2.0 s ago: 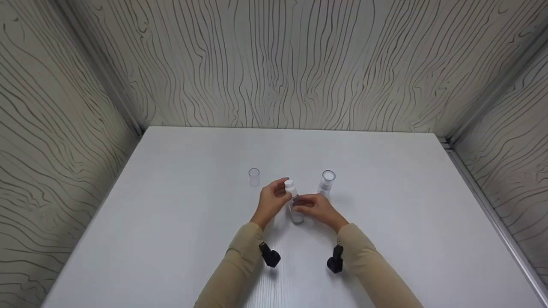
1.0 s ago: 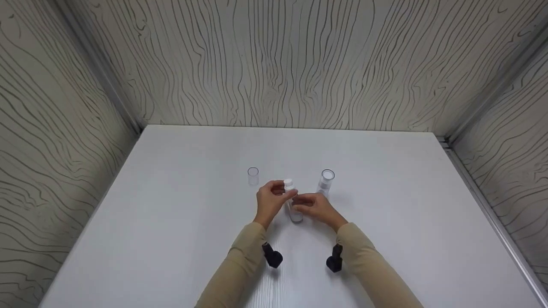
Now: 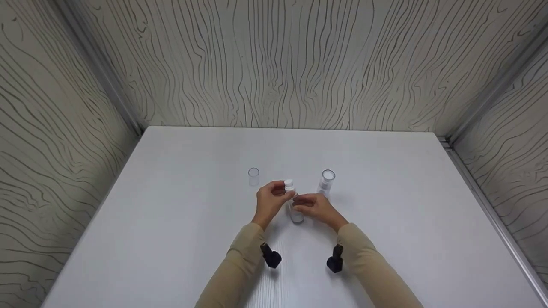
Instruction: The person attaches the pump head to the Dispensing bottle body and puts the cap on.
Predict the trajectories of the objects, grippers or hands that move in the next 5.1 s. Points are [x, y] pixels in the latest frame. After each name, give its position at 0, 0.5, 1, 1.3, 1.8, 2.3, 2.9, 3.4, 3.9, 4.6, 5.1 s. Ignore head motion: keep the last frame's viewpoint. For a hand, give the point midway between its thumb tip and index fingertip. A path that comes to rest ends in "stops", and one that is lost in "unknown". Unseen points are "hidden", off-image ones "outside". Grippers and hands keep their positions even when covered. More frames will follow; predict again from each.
left hand: [297, 195] [298, 195] [296, 195] [295, 195] [290, 194] [274, 192] [259, 188] [258, 185] [261, 180] [261, 181] [265, 182]

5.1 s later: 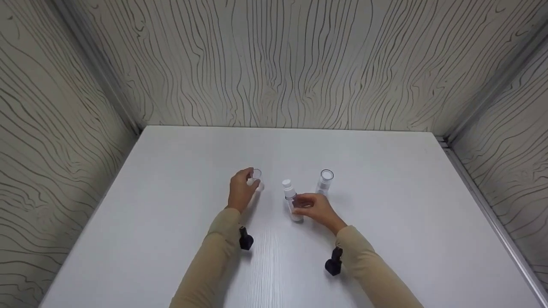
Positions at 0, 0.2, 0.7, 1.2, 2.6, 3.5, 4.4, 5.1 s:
clear plastic cap: [256, 177] [257, 177] [260, 175] [262, 174] [281, 182] [284, 185] [283, 188] [282, 190]
left hand: [263, 182] [265, 183] [268, 181] [270, 180] [286, 187] [289, 191] stops

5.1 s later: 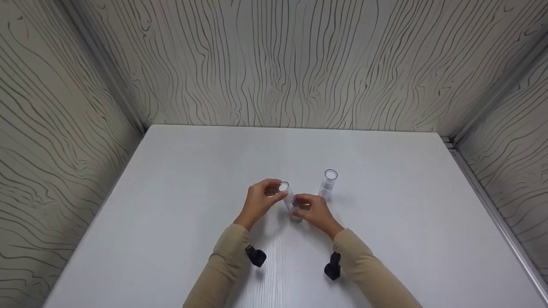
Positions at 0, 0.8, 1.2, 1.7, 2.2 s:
clear dispensing bottle body: [294, 210] [288, 203] [286, 194] stops
white pump head: [286, 192] [283, 185] [284, 178] stops
clear plastic cap: [286, 190] [283, 184] [284, 177] stops
left hand: [291, 194] [278, 196] [278, 202] stops
right hand: [298, 212] [293, 204] [292, 197] stops

